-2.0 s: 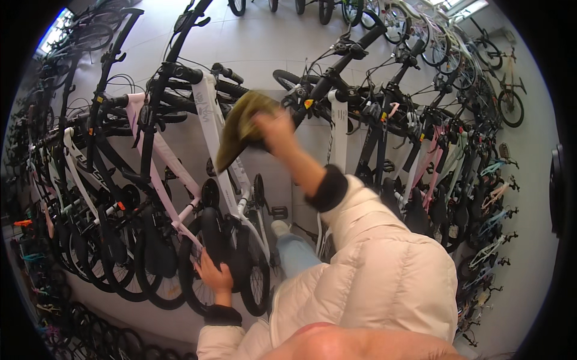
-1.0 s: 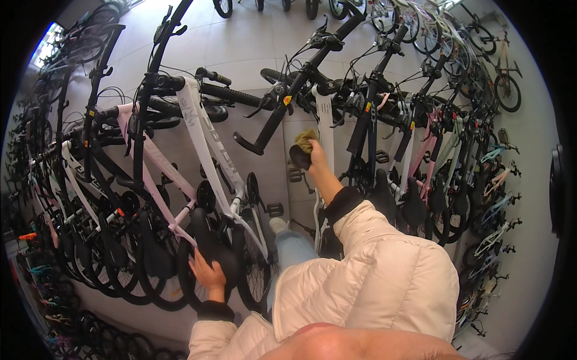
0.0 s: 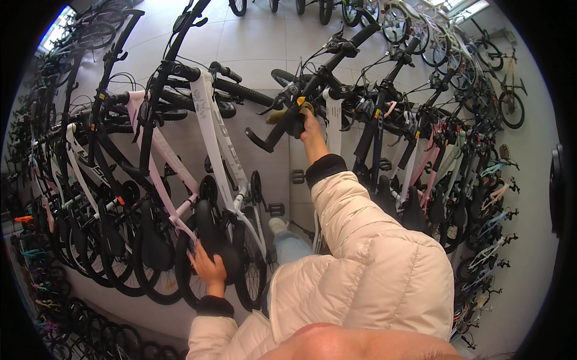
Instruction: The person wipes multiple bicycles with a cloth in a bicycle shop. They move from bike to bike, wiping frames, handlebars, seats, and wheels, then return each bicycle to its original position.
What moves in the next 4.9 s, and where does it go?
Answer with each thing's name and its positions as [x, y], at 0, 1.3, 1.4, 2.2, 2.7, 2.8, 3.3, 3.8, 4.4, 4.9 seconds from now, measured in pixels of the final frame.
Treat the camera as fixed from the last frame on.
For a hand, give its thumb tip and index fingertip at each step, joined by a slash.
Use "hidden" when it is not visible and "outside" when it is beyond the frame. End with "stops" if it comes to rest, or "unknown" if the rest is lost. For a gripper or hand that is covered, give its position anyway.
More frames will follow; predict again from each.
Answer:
olive green cleaning cloth: [294, 118] [296, 149] [296, 165] [275, 298] [219, 301] [211, 303] [176, 328] [150, 323] [141, 322] [135, 319]
left hand: [216, 256]/[199, 241] [219, 245]/[196, 235] [218, 248]/[194, 239] [260, 357]/outside [256, 352]/[252, 358] [256, 355]/outside outside outside outside outside
right hand: [304, 109]/[298, 109] [300, 144]/[297, 137] [302, 158]/[298, 152] [278, 296]/[269, 295] [213, 299]/[210, 299] [204, 300]/[201, 301] [170, 327]/[169, 326] [143, 321]/[145, 322] [134, 321]/[136, 322] [130, 318]/[129, 315]

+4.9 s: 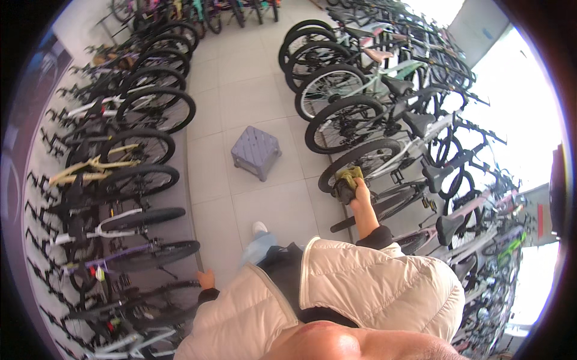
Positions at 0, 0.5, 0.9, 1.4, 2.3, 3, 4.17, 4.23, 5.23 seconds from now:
olive green cleaning cloth: [346, 184] [352, 169] [355, 147] [371, 154] [355, 108] [313, 54] [329, 53] [329, 53] [381, 49]
left hand: [209, 269]/[199, 272] [197, 236]/[189, 237] [200, 197]/[191, 199] [211, 149]/[200, 145] [230, 111]/[219, 109] [204, 103]/[196, 108] [228, 64]/[224, 64] [235, 58]/[230, 59] [356, 41]/[359, 36]
right hand: [354, 177]/[348, 174] [359, 164]/[356, 160] [362, 144]/[358, 142] [379, 152]/[376, 151] [361, 106]/[359, 105] [317, 52]/[315, 52] [333, 52]/[333, 53] [335, 52]/[334, 53] [377, 49]/[382, 49]

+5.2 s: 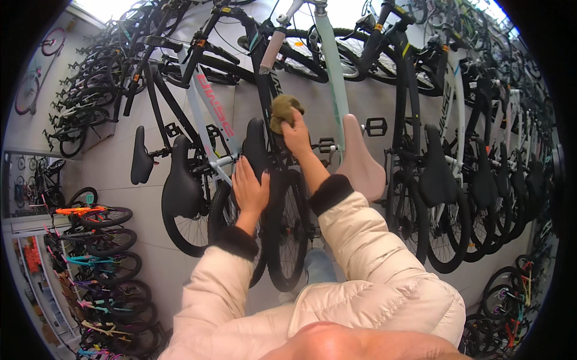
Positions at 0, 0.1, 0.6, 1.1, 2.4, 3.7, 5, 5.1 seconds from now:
olive green cleaning cloth: [285, 112] [276, 107] [251, 39] [278, 144] [281, 96] [286, 176] [310, 231] [305, 228]
left hand: [264, 175]/[243, 158] [266, 178]/[243, 160] [270, 189]/[246, 166] [269, 187]/[246, 166] [270, 184]/[246, 165] [262, 182]/[245, 162] [252, 176]/[240, 158] [251, 173]/[238, 155]
right hand: [284, 122]/[286, 109] [273, 129]/[269, 118] [253, 55]/[250, 46] [274, 150]/[273, 144] [275, 105]/[282, 96] [292, 173]/[291, 171] [306, 242]/[307, 234] [303, 238]/[305, 229]

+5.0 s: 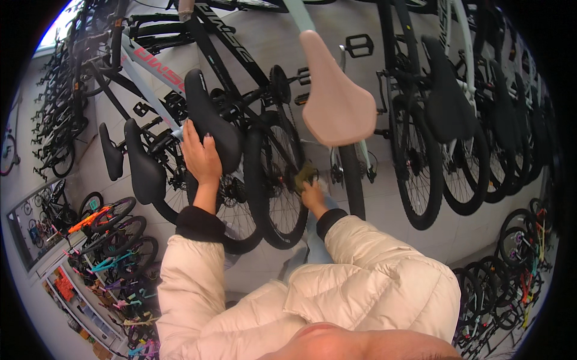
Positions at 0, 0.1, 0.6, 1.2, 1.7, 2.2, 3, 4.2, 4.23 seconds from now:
olive green cleaning cloth: [305, 176] [298, 174] [344, 230] [407, 304] [427, 324] [477, 325] [518, 290] [539, 259] [539, 258]
left hand: [207, 137]/[190, 121] [206, 134]/[188, 119] [242, 216]/[230, 198] [302, 216]/[301, 199] [425, 249]/[427, 233] [477, 228]/[478, 216] [518, 269]/[513, 274] unknown
right hand: [302, 190]/[302, 180] [297, 186]/[299, 175] [349, 232]/[347, 224] [409, 307]/[413, 302] [429, 326]/[432, 323] [472, 332]/[479, 326] [515, 295]/[518, 289] [538, 262]/[538, 259] [538, 261]/[539, 257]

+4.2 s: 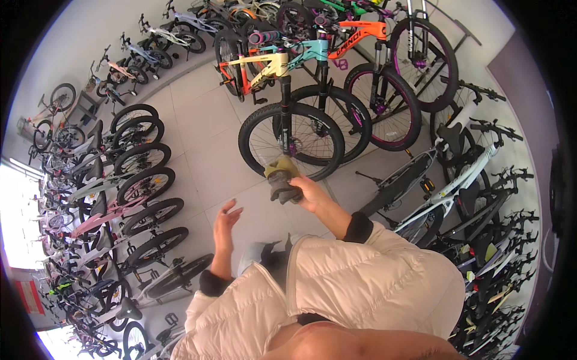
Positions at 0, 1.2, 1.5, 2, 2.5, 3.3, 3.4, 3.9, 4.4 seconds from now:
olive green cleaning cloth: [283, 180] [294, 93] [257, 118] [280, 63] [251, 67] [302, 48] [307, 55] [300, 38] [346, 38]
left hand: [223, 212]/[232, 203] [173, 89]/[181, 93] [197, 68]/[204, 73] [190, 58]/[195, 63] [194, 48]/[199, 52] [243, 41]/[247, 43] [247, 44]/[251, 44] stops
right hand: [291, 183]/[282, 172] [291, 101]/[291, 96] [263, 119]/[262, 113] [278, 67]/[283, 61] [245, 69]/[249, 68] [291, 53]/[302, 48] [297, 58]/[307, 56] [297, 39]/[308, 37] [339, 41]/[343, 39]

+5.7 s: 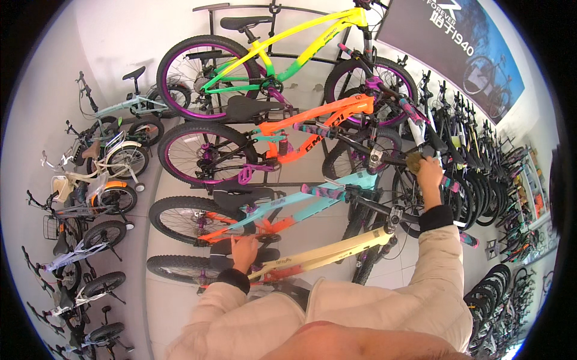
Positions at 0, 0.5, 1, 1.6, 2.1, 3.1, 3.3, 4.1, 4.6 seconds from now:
olive green cleaning cloth: [415, 163] [383, 228] [385, 273] outside outside [477, 329] [485, 311] [497, 296] [508, 272]
left hand: [255, 240]/[255, 235] [226, 259]/[214, 247] [224, 292]/[225, 296] [321, 292]/[319, 292] [347, 295]/[347, 291] [417, 263]/[413, 260] [426, 259]/[421, 257] [461, 237]/[455, 238] [463, 235]/[459, 233]
right hand: [422, 166]/[422, 164] [393, 242]/[391, 228] [392, 285]/[392, 272] outside outside [473, 334]/[476, 333] [482, 317]/[485, 314] [495, 299]/[497, 298] [507, 275]/[508, 274]

